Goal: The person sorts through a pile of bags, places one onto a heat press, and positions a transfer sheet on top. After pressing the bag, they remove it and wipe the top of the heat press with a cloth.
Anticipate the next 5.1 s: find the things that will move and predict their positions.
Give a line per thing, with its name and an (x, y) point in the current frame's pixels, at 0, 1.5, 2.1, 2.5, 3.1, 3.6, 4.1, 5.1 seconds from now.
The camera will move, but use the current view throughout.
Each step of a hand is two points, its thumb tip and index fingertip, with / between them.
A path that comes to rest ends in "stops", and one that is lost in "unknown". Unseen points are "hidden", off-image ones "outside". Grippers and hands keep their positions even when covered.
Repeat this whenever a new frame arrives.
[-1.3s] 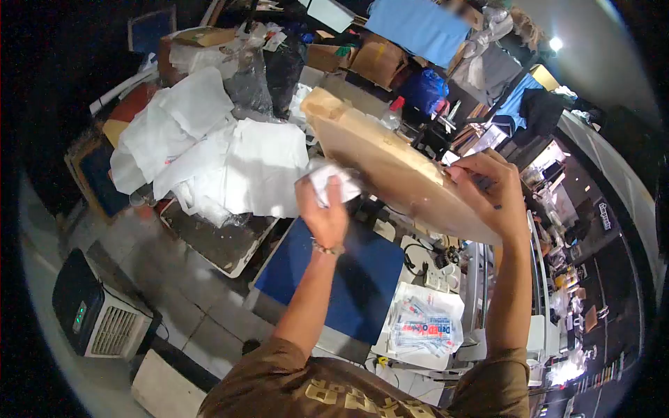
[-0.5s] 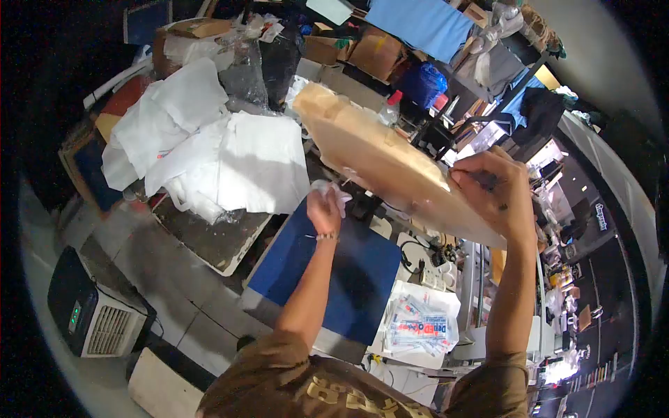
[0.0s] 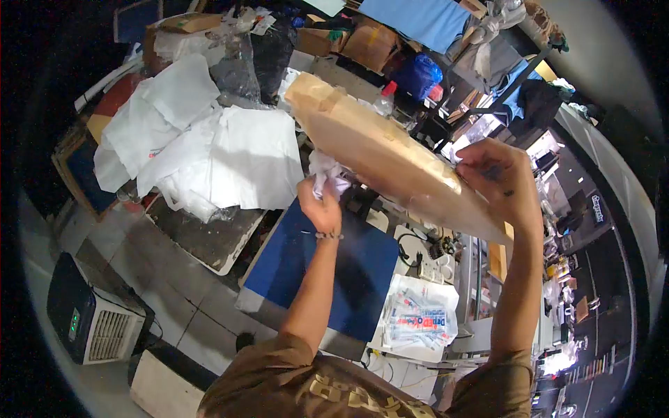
white wiping cloth: (328, 175) (335, 186) (366, 205) (378, 203) (352, 168) (422, 206) (452, 225) (428, 235)
left hand: (327, 178)/(319, 174) (337, 177)/(331, 175) (384, 222)/(372, 203) (389, 210)/(382, 198) (372, 179)/(365, 166) (435, 217)/(432, 206) (451, 229)/(455, 221) (426, 229)/(428, 223)
right hand: (465, 168)/(464, 154) (461, 166)/(461, 157) (473, 164)/(466, 161) (475, 173)/(463, 166) (483, 176)/(468, 169) (485, 185)/(471, 172) (522, 214)/(516, 206) (531, 219)/(526, 211)

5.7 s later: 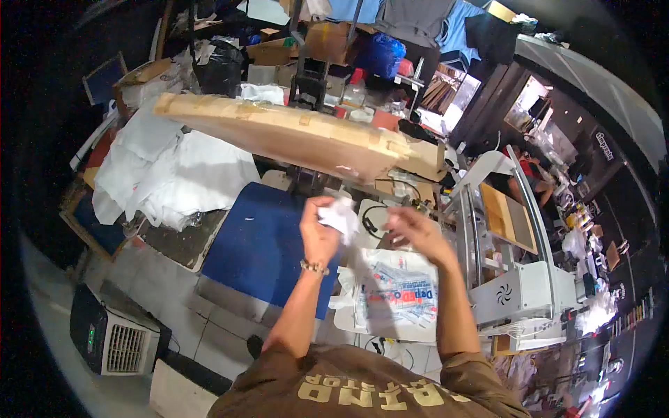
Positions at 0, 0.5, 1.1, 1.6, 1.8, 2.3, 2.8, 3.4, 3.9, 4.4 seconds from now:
white wiping cloth: (339, 218) (343, 233) (350, 193) (356, 194) (343, 193) (328, 190) (312, 178) (277, 171) (264, 173) (283, 181)
left hand: (337, 216)/(333, 201) (334, 236)/(336, 217) (351, 188)/(340, 172) (357, 186)/(344, 177) (337, 190)/(338, 184) (338, 185)/(332, 183) (322, 178)/(302, 174) (284, 170)/(270, 172) (264, 167)/(256, 167) (285, 178)/(277, 179)
right hand: (396, 215)/(388, 212) (361, 237)/(354, 230) (431, 156)/(426, 146) (410, 103)/(388, 129) (417, 99)/(389, 129) (429, 90)/(402, 99) (431, 99)/(410, 106) (438, 93)/(414, 102) (442, 121)/(429, 128) (445, 168)/(439, 165)

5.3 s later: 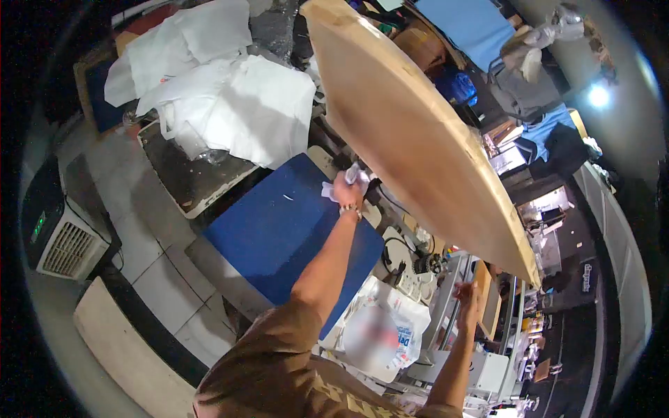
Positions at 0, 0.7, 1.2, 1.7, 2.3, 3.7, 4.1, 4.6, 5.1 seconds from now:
white wiping cloth: (347, 180) (326, 129) (345, 144) (325, 138) (375, 247) (210, 204) (211, 246) (231, 308) (228, 365)
left hand: (357, 171)/(352, 167) (337, 116)/(328, 110) (363, 136)/(366, 141) (349, 126)/(345, 122) (366, 252)/(372, 232) (192, 206)/(201, 200) (196, 248)/(212, 249) (217, 316)/(225, 308) (213, 292)/(219, 290)
right hand: (477, 282)/(463, 285) (444, 300)/(430, 304) (434, 312)/(420, 317) (419, 322)/(407, 327) (392, 329)/(385, 333) (222, 213)/(235, 204) (215, 254)/(217, 245) (216, 326)/(227, 304) (254, 383)/(252, 378)

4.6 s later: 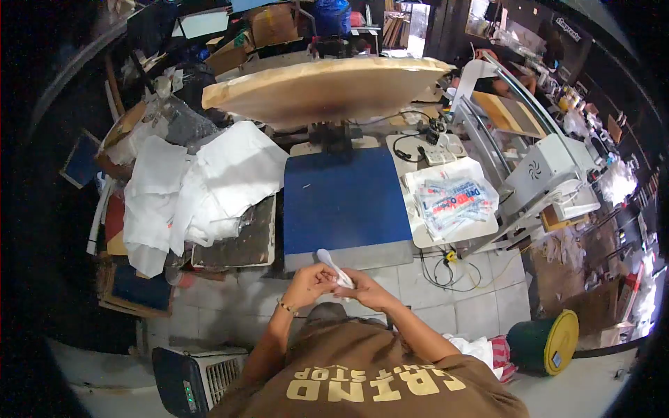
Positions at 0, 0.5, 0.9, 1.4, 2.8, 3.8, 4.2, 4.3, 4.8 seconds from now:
white wiping cloth: (334, 270) (369, 309) (410, 293) (346, 205) (351, 269) (326, 283) (355, 286) (351, 277) (346, 205)
left hand: (332, 283)/(332, 274) (318, 274)/(321, 270) (291, 288)/(287, 275) (363, 217)/(359, 208) (342, 244)/(341, 248) (301, 221)/(302, 219) (324, 295)/(336, 278) (333, 280)/(345, 267) (295, 217)/(302, 209)
right hand: (336, 288)/(331, 271) (395, 306)/(391, 303) (413, 280)/(419, 278) (371, 215)/(366, 208) (360, 254)/(359, 253) (331, 269)/(333, 264) (386, 273)/(387, 262) (386, 269)/(377, 255) (358, 199)/(363, 198)

